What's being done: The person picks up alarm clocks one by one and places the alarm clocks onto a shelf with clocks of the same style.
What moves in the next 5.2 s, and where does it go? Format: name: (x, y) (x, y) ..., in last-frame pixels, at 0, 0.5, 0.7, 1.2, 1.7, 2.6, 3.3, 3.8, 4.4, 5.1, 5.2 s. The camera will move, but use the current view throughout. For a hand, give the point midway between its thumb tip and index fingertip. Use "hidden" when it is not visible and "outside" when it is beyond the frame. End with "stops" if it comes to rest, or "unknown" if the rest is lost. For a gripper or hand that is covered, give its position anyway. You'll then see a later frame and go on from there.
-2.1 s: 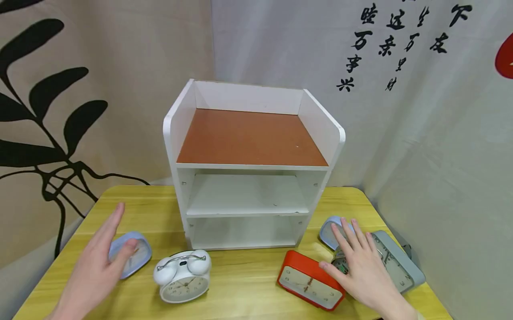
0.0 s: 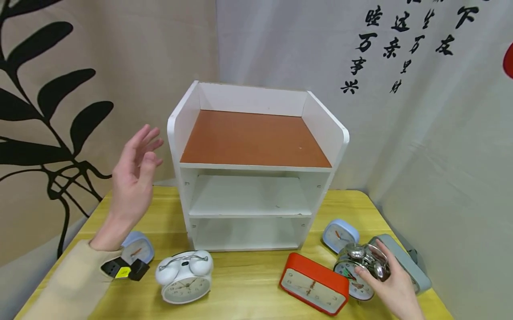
silver twin-bell alarm clock: (359, 269) (357, 270) (358, 270) (357, 270) (357, 270) (356, 263) (358, 249) (342, 242) (328, 233) (300, 213) (296, 208)
left hand: (152, 139) (161, 118) (167, 118) (170, 121) stops
right hand: (361, 252) (353, 256) (353, 256) (353, 257) (353, 257) (356, 250) (360, 241) (348, 234) (336, 225) (317, 199) (312, 195)

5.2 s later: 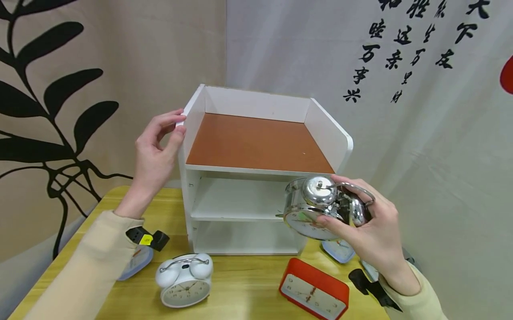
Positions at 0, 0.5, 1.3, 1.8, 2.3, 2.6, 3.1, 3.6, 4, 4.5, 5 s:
silver twin-bell alarm clock: (321, 207) (300, 178) (270, 136) (249, 127) (239, 120) (234, 116) (229, 116) (227, 118) (226, 117) (221, 116) (219, 115)
right hand: (318, 199) (299, 167) (264, 119) (240, 105) (228, 97) (223, 93) (218, 94) (216, 97) (215, 96) (212, 96) (210, 95)

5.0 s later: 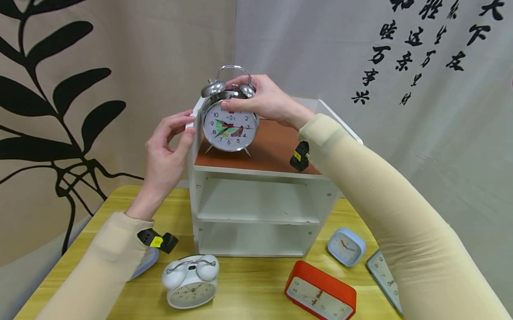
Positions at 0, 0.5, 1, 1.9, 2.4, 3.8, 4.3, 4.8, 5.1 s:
right hand: (219, 97) (220, 96) (235, 74) (264, 101) (261, 140) (226, 239) (221, 254) (216, 259) (209, 259)

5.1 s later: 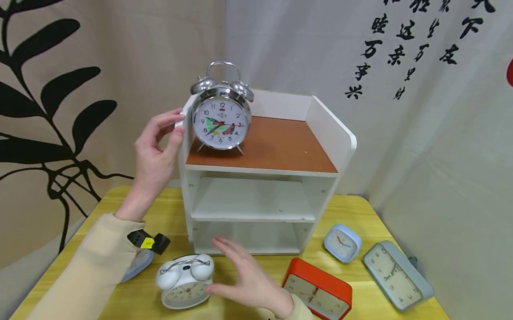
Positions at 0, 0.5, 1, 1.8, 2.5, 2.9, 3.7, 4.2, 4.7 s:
white twin-bell alarm clock: (186, 282) (186, 282) (186, 282) (186, 280) (186, 280) (191, 279) (211, 260) (228, 248) (250, 237)
right hand: (204, 262) (195, 263) (190, 264) (189, 271) (189, 275) (193, 273) (214, 256) (229, 249) (254, 238)

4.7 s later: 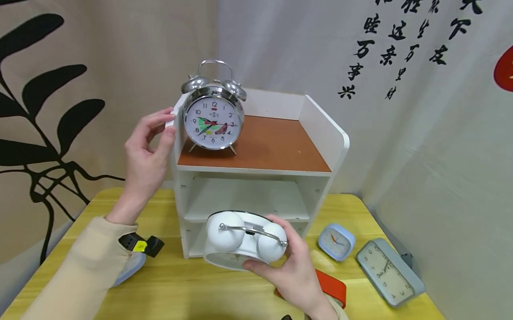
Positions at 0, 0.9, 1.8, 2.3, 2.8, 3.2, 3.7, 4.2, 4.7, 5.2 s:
white twin-bell alarm clock: (244, 240) (278, 196) (294, 149) (299, 132) (302, 129) (300, 127) (297, 129) (296, 128) (300, 126) (299, 125)
right hand: (248, 240) (282, 199) (300, 149) (304, 130) (306, 125) (304, 122) (301, 124) (300, 124) (306, 120) (306, 120)

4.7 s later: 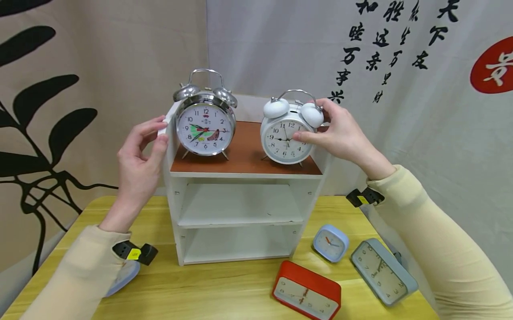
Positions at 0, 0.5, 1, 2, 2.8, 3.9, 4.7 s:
right hand: (296, 124) (296, 124) (296, 124) (295, 123) (305, 116) (319, 160) (319, 208)

